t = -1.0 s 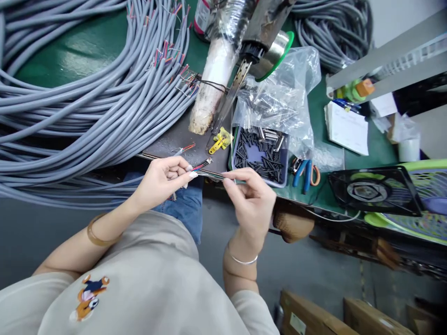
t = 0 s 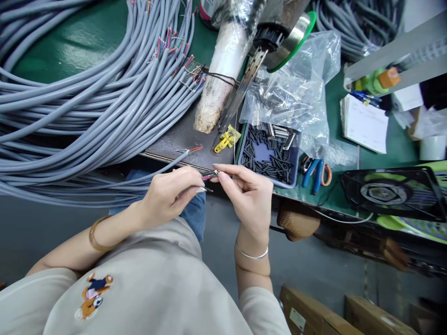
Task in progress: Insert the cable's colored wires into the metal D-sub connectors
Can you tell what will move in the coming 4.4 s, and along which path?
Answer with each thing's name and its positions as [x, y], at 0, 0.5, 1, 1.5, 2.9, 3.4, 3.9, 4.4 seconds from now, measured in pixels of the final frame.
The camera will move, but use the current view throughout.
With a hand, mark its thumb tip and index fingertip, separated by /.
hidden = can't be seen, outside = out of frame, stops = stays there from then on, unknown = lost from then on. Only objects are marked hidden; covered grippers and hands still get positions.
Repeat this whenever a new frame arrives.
grey cable with D-sub connector attached: [204, 177] [199, 172] [198, 168] [199, 161] [203, 149] [201, 151] [202, 150] [203, 167]
left hand: [199, 186]/[204, 190] [197, 176]/[195, 179] [196, 172]/[203, 174] [198, 164]/[202, 163] [203, 150]/[209, 151] [201, 152]/[207, 154] [203, 153]/[207, 154] [203, 170]/[209, 174]
right hand: [220, 173]/[212, 169] [214, 174]/[213, 165] [213, 173]/[209, 163] [221, 175]/[224, 171] [219, 154]/[216, 158] [215, 156]/[217, 164] [215, 158]/[216, 164] [215, 176]/[213, 179]

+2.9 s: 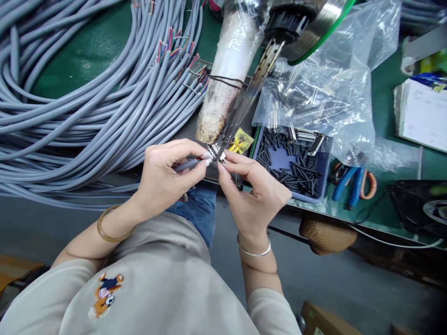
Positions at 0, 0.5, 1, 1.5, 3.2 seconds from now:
grey cable with D-sub connector attached: [204, 160] [203, 161] [203, 162] [206, 179] hidden
left hand: [205, 162]/[210, 163] [203, 163]/[209, 166] [204, 164]/[209, 165] [205, 182]/[211, 187] [216, 210]/[218, 211]
right hand: [223, 166]/[218, 171] [218, 168]/[220, 177] [218, 169]/[218, 177] [219, 188]/[216, 192] unknown

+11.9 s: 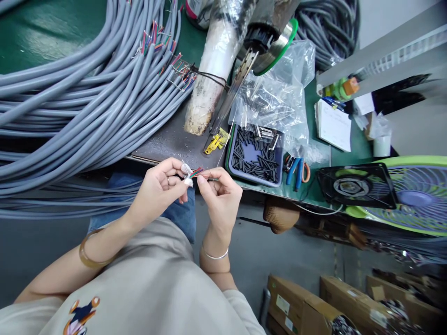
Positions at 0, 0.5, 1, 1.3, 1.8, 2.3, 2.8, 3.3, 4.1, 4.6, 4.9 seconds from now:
grey cable with colored wire ends: [189, 176] [188, 180] [188, 181] [188, 182] [188, 179] [188, 180] [185, 182] [188, 187] [183, 186] [180, 177] [183, 178]
left hand: [195, 181]/[187, 176] [197, 185]/[188, 177] [195, 185]/[191, 179] [195, 187]/[191, 180] [196, 185]/[187, 181] [193, 185]/[187, 186] [190, 180]/[184, 189] [192, 191]/[185, 197] [190, 187]/[185, 191] [184, 177]/[177, 186] [193, 179]/[183, 185]
right hand: [198, 177]/[196, 179] [199, 177]/[198, 180] [195, 178]/[196, 180] [196, 180]/[198, 183] [196, 179]/[195, 184] [194, 181]/[192, 182] [195, 181]/[195, 186] [192, 185]/[191, 187] [209, 177]/[201, 173] [237, 173]/[222, 181] [193, 180]/[190, 184]

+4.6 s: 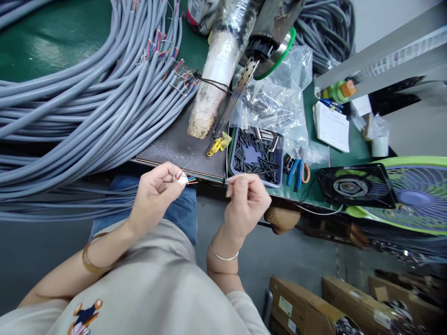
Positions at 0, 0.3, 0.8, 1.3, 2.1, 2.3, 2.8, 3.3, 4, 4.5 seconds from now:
grey cable with colored wire ends: [184, 180] [187, 180] [182, 180] [142, 189] [173, 178] [174, 179] [168, 183] [181, 182] [181, 184] [183, 180]
thin silver rod: [227, 160] [220, 155] [222, 157] [217, 163] [218, 161] [219, 158] [216, 169] [218, 156] [222, 157] [270, 128]
left hand: [188, 179]/[181, 188] [196, 181]/[187, 187] [191, 180]/[178, 184] [146, 185]/[140, 190] [181, 179]/[168, 179] [184, 179]/[170, 180] [175, 183]/[165, 186] [188, 182]/[180, 189] [189, 184]/[176, 191] unknown
right hand: [240, 175]/[225, 183] [196, 182]/[193, 186] [200, 184]/[194, 184] [200, 190]/[191, 185] [191, 187]/[183, 177] [190, 189]/[181, 179] [173, 213]/[169, 203] [191, 183]/[187, 183] [199, 187]/[192, 179] [276, 163]/[273, 159]

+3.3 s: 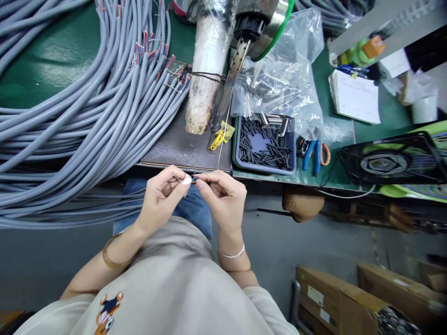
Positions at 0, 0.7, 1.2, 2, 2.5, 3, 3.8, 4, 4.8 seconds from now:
grey cable with colored wire ends: [186, 181] [186, 183] [187, 178] [190, 171] [194, 172] [198, 165] [199, 155] stops
metal D-sub connector: hidden hidden hidden [269, 149] [276, 151] [217, 157] [214, 152] stops
thin silver rod: [221, 150] [225, 151] [276, 112] [265, 119] [257, 125] hidden hidden hidden [236, 139]
right hand: [197, 181]/[193, 181] [204, 184]/[196, 177] [286, 149]/[283, 145] [274, 154]/[277, 161] [278, 153]/[281, 161] [225, 168]/[224, 168] [217, 163]/[219, 172] stops

